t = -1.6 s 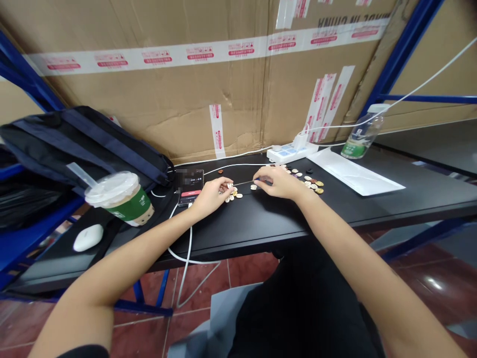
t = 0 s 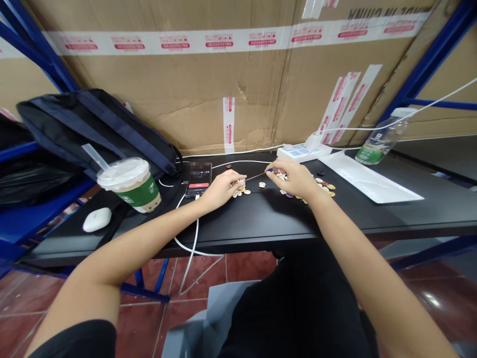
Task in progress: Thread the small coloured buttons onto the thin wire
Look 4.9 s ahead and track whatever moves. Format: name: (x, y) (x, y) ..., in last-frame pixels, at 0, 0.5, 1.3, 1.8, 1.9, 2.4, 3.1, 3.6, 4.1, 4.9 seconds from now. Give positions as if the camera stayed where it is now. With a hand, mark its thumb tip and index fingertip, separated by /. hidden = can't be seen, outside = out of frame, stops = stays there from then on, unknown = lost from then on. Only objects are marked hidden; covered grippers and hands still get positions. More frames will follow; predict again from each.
thin metal wire: (256, 176) (257, 178) (259, 178) (264, 176) (267, 177) (269, 178) (266, 180) (261, 187) (263, 179) (256, 169)
small white button: (262, 184) (262, 184) (262, 184) (262, 184) (262, 184) (262, 185) (258, 188) (253, 196) (253, 199) (251, 200)
left hand: (243, 182)/(248, 178) (245, 185)/(246, 181) (236, 180)/(244, 179) (237, 180)/(245, 181) (237, 181)/(244, 183) (238, 182)/(244, 185) (246, 190)/(251, 189) (253, 201)/(256, 197) (251, 198)/(257, 194) (253, 203)/(255, 201)
right hand: (269, 174)/(267, 174) (270, 175)/(268, 175) (272, 176)/(271, 176) (279, 168)/(281, 171) (281, 166)/(284, 170) (280, 167)/(283, 171) (275, 170)/(277, 173) (270, 178)/(274, 181) (274, 169)/(277, 173) (268, 171)/(269, 173)

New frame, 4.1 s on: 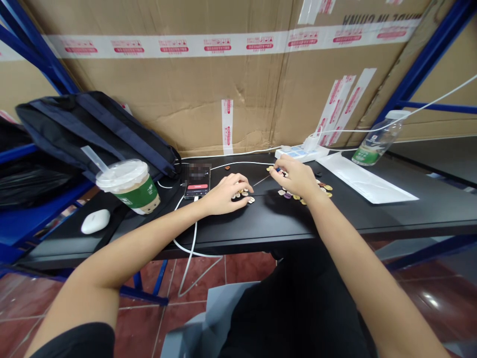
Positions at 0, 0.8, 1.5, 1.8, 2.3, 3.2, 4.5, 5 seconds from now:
thin metal wire: (262, 180) (254, 171) (254, 179) (253, 180) (252, 181) (253, 179) stops
small white button: (251, 200) (250, 201) (239, 183) (240, 183) (240, 184) (241, 183) hidden hidden
left hand: (249, 199)/(255, 195) (251, 204)/(253, 202) (241, 187)/(242, 182) (242, 188)/(243, 183) (243, 188)/(243, 183) (243, 187)/(244, 184) (229, 184)/(241, 184) (240, 186)/(242, 181)
right hand: (272, 170)/(275, 175) (266, 173)/(268, 175) (267, 179)/(269, 180) (265, 180)/(268, 181) (263, 181)/(265, 180) (264, 177)/(263, 177) (266, 176)/(267, 176) (266, 178)/(268, 179)

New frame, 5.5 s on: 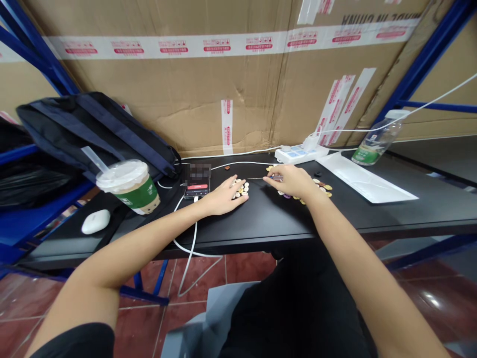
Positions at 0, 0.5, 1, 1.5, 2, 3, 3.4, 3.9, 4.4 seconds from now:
thin metal wire: (255, 178) (255, 177) (256, 177) (254, 177) (251, 176) (246, 180) (248, 175) stops
left hand: (249, 196)/(245, 181) (251, 197)/(244, 180) (252, 198)/(250, 181) (252, 196)/(254, 182) (236, 187)/(245, 187) (242, 189)/(245, 188) (241, 181)/(245, 179) stops
right hand: (266, 178)/(268, 180) (267, 177)/(269, 177) (268, 176)/(269, 176) (264, 181)/(267, 182) (260, 180)/(261, 181) (255, 183)/(252, 183) (258, 178)/(253, 176) (252, 182)/(252, 180) (250, 181)/(250, 178)

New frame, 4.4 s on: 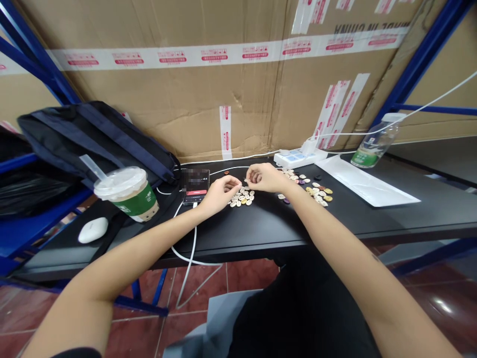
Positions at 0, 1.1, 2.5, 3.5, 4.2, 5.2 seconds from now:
left hand: (242, 186)/(241, 187) (237, 184)/(239, 183) (235, 194)/(239, 194) (238, 193)/(238, 193) (237, 183)/(239, 183) (237, 183)/(240, 184)
right hand: (249, 186)/(249, 183) (237, 191)/(239, 189) (248, 182)/(250, 185) (249, 189)/(247, 189) (241, 186)/(238, 185) (238, 193)/(239, 189)

